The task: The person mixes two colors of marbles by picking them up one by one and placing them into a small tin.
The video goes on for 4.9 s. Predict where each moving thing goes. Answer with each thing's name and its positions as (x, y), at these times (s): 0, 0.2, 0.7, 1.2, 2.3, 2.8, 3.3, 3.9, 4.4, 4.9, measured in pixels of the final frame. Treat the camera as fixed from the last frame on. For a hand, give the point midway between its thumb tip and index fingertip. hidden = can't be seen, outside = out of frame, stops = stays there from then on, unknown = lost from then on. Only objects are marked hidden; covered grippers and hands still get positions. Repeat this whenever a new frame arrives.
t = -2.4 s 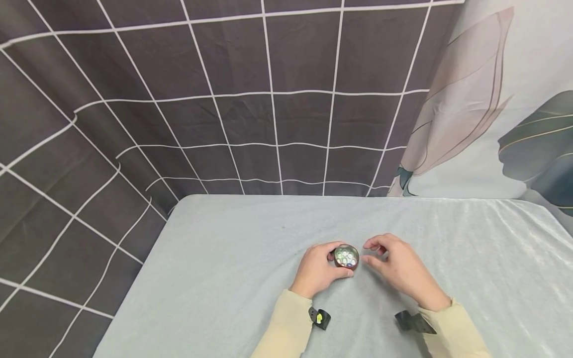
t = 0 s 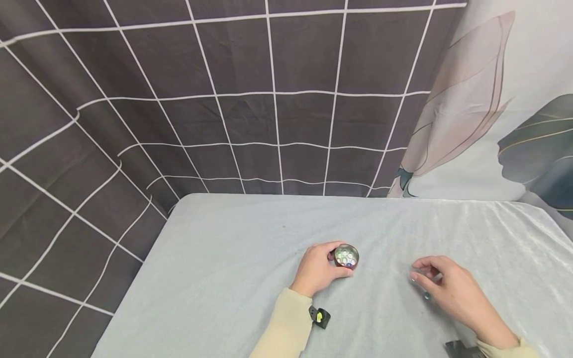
right hand: (418, 273) (421, 276) (432, 285) (434, 291) (431, 299) stops

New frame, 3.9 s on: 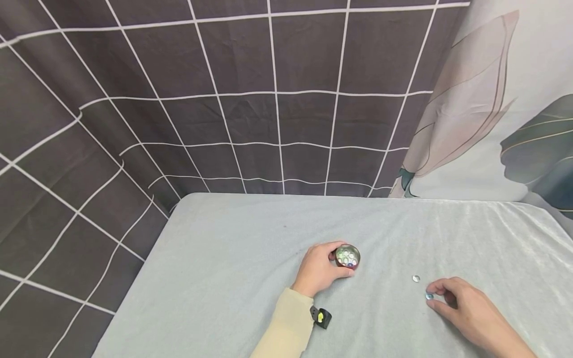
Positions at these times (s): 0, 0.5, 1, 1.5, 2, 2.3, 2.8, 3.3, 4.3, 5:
blue glass marble: (430, 296) (429, 295) (430, 293) (428, 290) (424, 286) (419, 283) (412, 278) (404, 274) (388, 267) (378, 263)
right hand: (435, 300) (435, 298) (435, 297) (433, 294) (429, 290) (423, 287) (415, 281) (407, 276) (391, 270) (382, 265)

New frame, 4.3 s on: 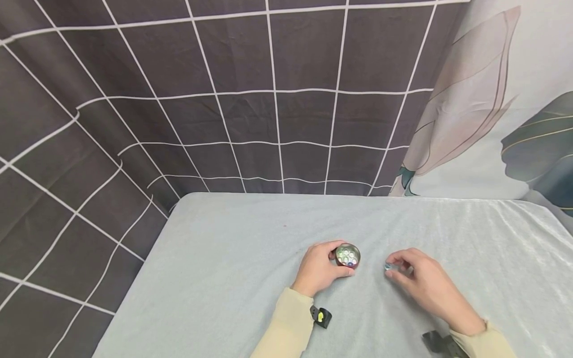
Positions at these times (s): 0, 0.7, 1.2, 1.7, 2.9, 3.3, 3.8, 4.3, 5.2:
blue glass marble: (389, 266) (378, 263) (370, 259) (364, 256) (354, 253) hidden hidden hidden hidden
right hand: (392, 269) (382, 264) (373, 261) (368, 258) (358, 255) (358, 254) (365, 254) (383, 254) (404, 258)

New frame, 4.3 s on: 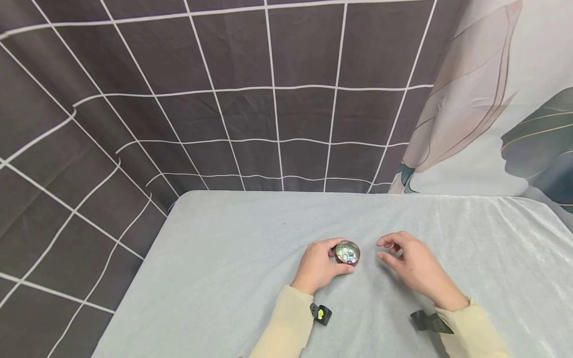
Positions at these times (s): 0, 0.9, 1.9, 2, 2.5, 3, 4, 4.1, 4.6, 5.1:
right hand: (382, 251) (403, 256) (414, 264) (414, 265) (417, 267) (419, 270) (420, 275) stops

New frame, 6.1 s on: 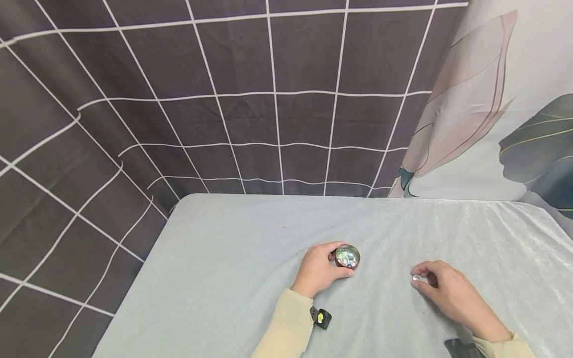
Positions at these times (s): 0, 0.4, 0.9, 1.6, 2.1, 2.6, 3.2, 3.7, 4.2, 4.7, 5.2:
clear glass marble: (415, 277) (415, 276) (411, 274) (399, 266) (386, 259) (374, 256) (363, 253) (354, 251) (350, 251) hidden hidden
right hand: (418, 281) (417, 280) (414, 278) (401, 269) (388, 262) (375, 257) (366, 255) (357, 253) (351, 252) (350, 251) (354, 249)

